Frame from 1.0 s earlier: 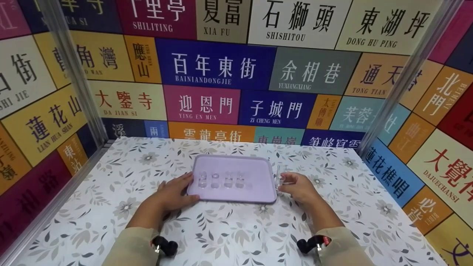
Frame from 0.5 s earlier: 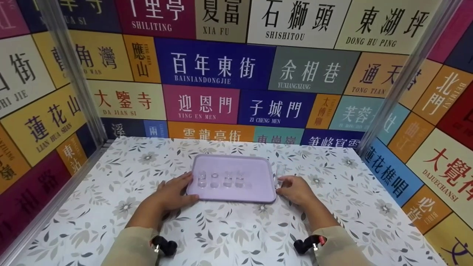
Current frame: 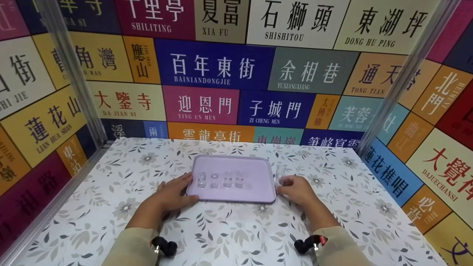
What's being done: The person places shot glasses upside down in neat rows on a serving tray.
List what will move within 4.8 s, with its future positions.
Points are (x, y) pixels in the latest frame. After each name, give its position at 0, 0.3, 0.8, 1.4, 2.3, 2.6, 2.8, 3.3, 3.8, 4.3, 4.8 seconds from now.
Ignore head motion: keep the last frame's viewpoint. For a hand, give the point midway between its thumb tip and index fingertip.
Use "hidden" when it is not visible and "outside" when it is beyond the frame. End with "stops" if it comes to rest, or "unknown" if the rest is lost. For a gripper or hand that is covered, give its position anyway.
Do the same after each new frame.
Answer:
clear shot glass: (278, 182) (278, 180) (273, 169) (261, 155) (254, 174) (253, 178) stops
right hand: (281, 182) (281, 178) (275, 168) (266, 153) (256, 167) (255, 171) (254, 173) (256, 169) (266, 162) (281, 155) (291, 155)

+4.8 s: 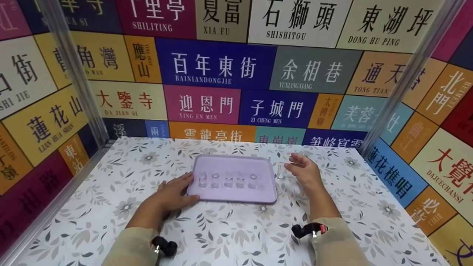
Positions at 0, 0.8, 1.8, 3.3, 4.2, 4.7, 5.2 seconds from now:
clear shot glass: (280, 171) (280, 172) (283, 171) (273, 161) (267, 178) (265, 181) (265, 181)
right hand: (292, 155) (286, 168) (285, 165) (279, 158) (270, 170) stops

